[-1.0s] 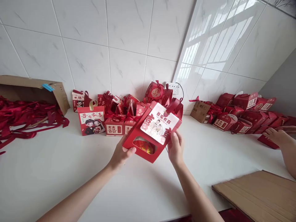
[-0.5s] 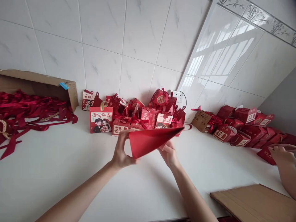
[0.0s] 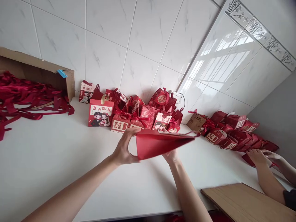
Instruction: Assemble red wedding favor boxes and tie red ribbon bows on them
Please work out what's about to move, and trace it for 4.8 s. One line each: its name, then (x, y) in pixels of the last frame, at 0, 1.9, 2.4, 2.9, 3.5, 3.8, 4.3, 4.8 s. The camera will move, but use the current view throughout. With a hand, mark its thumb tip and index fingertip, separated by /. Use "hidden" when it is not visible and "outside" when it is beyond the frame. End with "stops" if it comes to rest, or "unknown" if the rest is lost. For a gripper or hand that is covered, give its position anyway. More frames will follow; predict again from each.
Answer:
red favor box with double-happiness label: (136, 125) (136, 125) (136, 125) (136, 125) (135, 129) (144, 135) (148, 148) (142, 156)
red satin ribbon: (137, 120) (137, 120) (137, 120) (137, 120) (138, 121) (148, 126) (148, 138) (149, 140)

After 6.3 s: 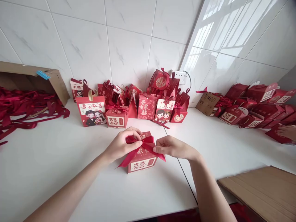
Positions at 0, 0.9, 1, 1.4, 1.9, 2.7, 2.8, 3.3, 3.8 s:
red favor box with double-happiness label: (142, 155) (141, 153) (141, 155) (141, 153) (140, 152) (137, 150) (138, 150) (140, 144) (137, 154)
red satin ribbon: (144, 144) (141, 140) (141, 142) (143, 140) (142, 140) (138, 134) (140, 136) (142, 133) (139, 143)
left hand: (141, 142)/(139, 144) (135, 135)/(130, 138) (136, 135)/(129, 140) (135, 132)/(128, 139) (133, 134)/(133, 138) (111, 115)/(109, 117) (103, 114)/(101, 114) (100, 114)/(97, 114) (116, 121)/(106, 114)
right hand: (151, 150)/(160, 156) (148, 129)/(156, 141) (150, 128)/(157, 139) (148, 132)/(154, 141) (150, 133)/(156, 141) (183, 122)/(189, 132) (189, 120)/(193, 130) (199, 120)/(197, 133) (178, 116)/(175, 136)

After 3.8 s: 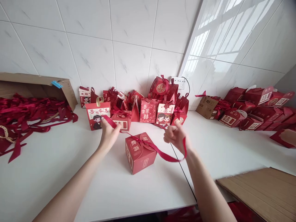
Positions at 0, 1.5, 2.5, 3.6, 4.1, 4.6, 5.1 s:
red favor box with double-happiness label: (141, 153) (141, 167) (146, 177) (146, 178) (147, 182) stops
red satin ribbon: (142, 143) (143, 155) (146, 167) (145, 167) (139, 166) (142, 159) (143, 160)
left hand: (121, 123)/(112, 117) (136, 156)/(125, 165) (134, 172)/(120, 179) (133, 165)/(121, 176) (133, 165)/(131, 166) (145, 157)/(140, 161) (139, 154)/(136, 159)
right hand: (176, 118)/(175, 136) (153, 153)/(160, 163) (162, 162)/(170, 173) (163, 166)/(168, 173) (147, 161)/(142, 165) (146, 162)/(143, 162) (149, 158)/(146, 157)

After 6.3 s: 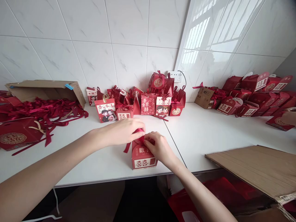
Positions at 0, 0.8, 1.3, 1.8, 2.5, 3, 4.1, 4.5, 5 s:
red satin ribbon: (141, 138) (141, 139) (141, 141) (143, 139) (143, 139) (144, 140) (144, 141) (145, 142) (145, 144)
left hand: (143, 131)/(141, 137) (145, 133)/(145, 133) (140, 139)/(140, 141) (141, 140)/(142, 139) (142, 140)/(142, 141) (142, 141)/(143, 141) (143, 140)/(144, 140) (145, 145)/(145, 143) (147, 145)/(144, 143)
right hand: (145, 140)/(141, 141) (144, 142)/(140, 145) (143, 140)/(141, 141) (145, 139)/(145, 140) (146, 142)/(142, 139) (149, 140)/(144, 139) (147, 142)/(145, 143) (145, 141)/(146, 146) (146, 142)/(148, 147)

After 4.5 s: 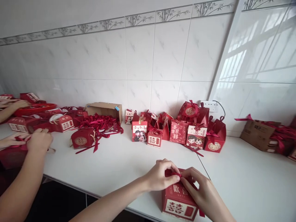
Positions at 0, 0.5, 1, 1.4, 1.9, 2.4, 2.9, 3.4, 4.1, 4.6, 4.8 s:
red satin ribbon: (180, 176) (180, 178) (180, 180) (180, 177) (178, 174) (178, 175) (180, 179) (178, 182) (174, 181) (178, 184) (178, 186)
left hand: (180, 180)/(180, 177) (184, 181)/(179, 177) (183, 179)/(176, 176) (180, 175)/(174, 173) (180, 177)/(172, 173) (177, 173)/(172, 172) (172, 172)/(168, 175) (171, 178)/(167, 184) (169, 173)/(166, 179) (174, 178)/(169, 185) (169, 178)/(163, 185)
right hand: (181, 175)/(181, 182) (182, 176)/(183, 184) (182, 175)/(182, 182) (186, 177)/(184, 179) (181, 177)/(178, 179) (186, 177)/(184, 181) (189, 178)/(195, 189) (184, 184)/(193, 195) (179, 182)/(177, 182) (185, 184)/(193, 197) (188, 185)/(196, 200)

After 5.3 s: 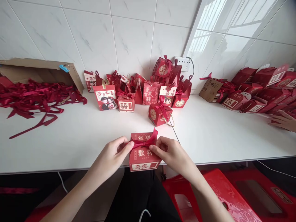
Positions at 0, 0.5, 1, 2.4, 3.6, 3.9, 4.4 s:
left hand: (135, 142)/(123, 154) (132, 148)/(130, 160) (130, 147)/(125, 158) (124, 137)/(129, 147) (146, 131)/(146, 131) (145, 128)/(145, 134) (139, 129)/(136, 127)
right hand: (150, 144)/(161, 153) (149, 145)/(158, 154) (153, 145)/(162, 153) (167, 142)/(162, 147) (144, 132)/(144, 129) (143, 133)/(145, 129) (161, 133)/(166, 147)

